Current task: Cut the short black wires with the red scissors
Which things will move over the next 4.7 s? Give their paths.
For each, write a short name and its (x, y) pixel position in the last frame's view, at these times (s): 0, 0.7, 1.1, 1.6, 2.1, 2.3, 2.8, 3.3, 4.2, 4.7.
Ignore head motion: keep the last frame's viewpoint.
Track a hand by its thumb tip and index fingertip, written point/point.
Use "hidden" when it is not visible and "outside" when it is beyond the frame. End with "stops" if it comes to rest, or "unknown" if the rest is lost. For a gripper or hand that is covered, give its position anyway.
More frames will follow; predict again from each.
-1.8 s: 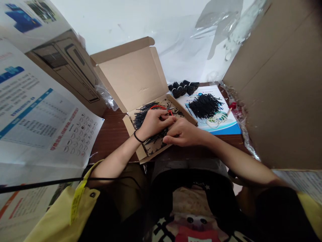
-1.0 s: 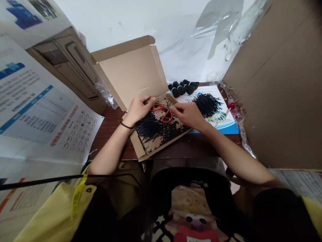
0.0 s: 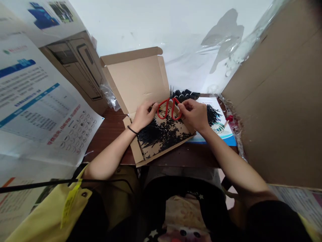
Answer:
red-handled scissors: (170, 109) (172, 117) (170, 118) (171, 121) (171, 123) (170, 122) (171, 124) (174, 123) stops
short black wire: (156, 105) (165, 107) (160, 105) (164, 108) (164, 111) (164, 111) (165, 112) stops
left hand: (159, 104)/(160, 107) (165, 109)/(164, 117) (161, 107)/(161, 113) (163, 108)/(165, 113) (166, 110)/(165, 118) (165, 110)/(165, 118) (166, 112)/(166, 118) (168, 114)/(168, 120) stops
right hand: (179, 104)/(180, 109) (170, 115)/(166, 107) (170, 118)/(168, 111) (168, 120)/(170, 115) (167, 122)/(169, 116) (167, 122)/(169, 117) (167, 122)/(169, 117) (170, 121)/(172, 120) stops

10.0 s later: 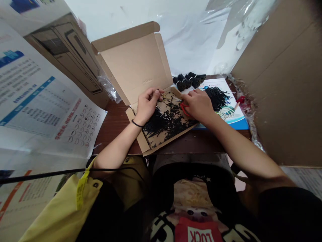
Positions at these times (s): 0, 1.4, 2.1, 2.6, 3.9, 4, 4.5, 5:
red-handled scissors: (183, 106) (183, 101) (200, 91) (203, 96) (212, 101) (210, 100) (205, 96) (204, 89)
short black wire: (159, 92) (175, 92) hidden hidden hidden hidden hidden hidden
left hand: (161, 90)/(164, 93) (168, 95)/(174, 92) (165, 93)/(169, 98) (170, 98)/(170, 109) (173, 101)/(172, 112) (173, 101)/(171, 111) (164, 95)/(163, 105) (166, 100)/(162, 107)
right hand: (183, 102)/(179, 95) (173, 102)/(174, 97) (196, 90)/(193, 86) (208, 93)/(204, 90) (212, 102)/(212, 104) (210, 102)/(212, 103) (202, 97)/(202, 98) (205, 87)/(202, 81)

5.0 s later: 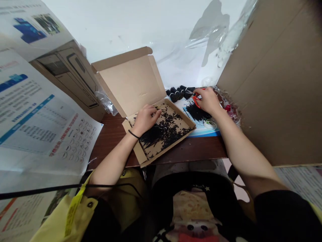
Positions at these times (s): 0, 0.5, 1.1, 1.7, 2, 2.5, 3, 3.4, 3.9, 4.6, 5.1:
red-handled scissors: (195, 99) (191, 107) (190, 106) (175, 117) (177, 116) (183, 110) (181, 109) (175, 114) stops
short black wire: hidden hidden (154, 122) (150, 107) (160, 109) (165, 109) (164, 105) (163, 109) (162, 108) (163, 109) (164, 110)
left hand: (161, 111)/(158, 118) (157, 113)/(157, 112) (156, 124)/(153, 123) (148, 100)/(148, 105) (153, 102)/(151, 105) (161, 111)/(159, 112) (162, 112)/(166, 109) (162, 108)/(166, 115) (164, 109)/(164, 112) stops
right hand: (196, 98)/(193, 93) (187, 105)/(187, 101) (187, 103)/(185, 99) (168, 118)/(168, 114) (166, 119)/(166, 113) (173, 106)/(176, 105) (171, 106)/(172, 103) (167, 115)/(167, 106) (169, 115)/(168, 110) stops

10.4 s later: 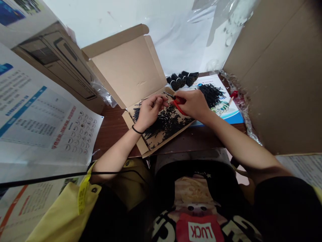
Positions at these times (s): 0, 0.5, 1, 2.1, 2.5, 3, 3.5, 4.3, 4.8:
red-handled scissors: (177, 104) (176, 104) (175, 106) (175, 106) (176, 107) (176, 105) (172, 109) (176, 106) (178, 109)
left hand: (164, 97)/(168, 100) (164, 97)/(166, 101) (163, 97)/(165, 103) (164, 99)/(162, 98) (165, 101)/(163, 100) (161, 97)/(163, 100) (163, 101)/(159, 102) (164, 110)/(164, 97) (157, 101)/(157, 104)
right hand: (173, 101)/(174, 101) (170, 103)/(171, 99) (171, 105)/(171, 103) (171, 105)/(170, 101) (171, 105)/(174, 106) (171, 104)/(171, 101) (169, 107)/(168, 103) (175, 102)/(173, 101) (174, 105)/(173, 102)

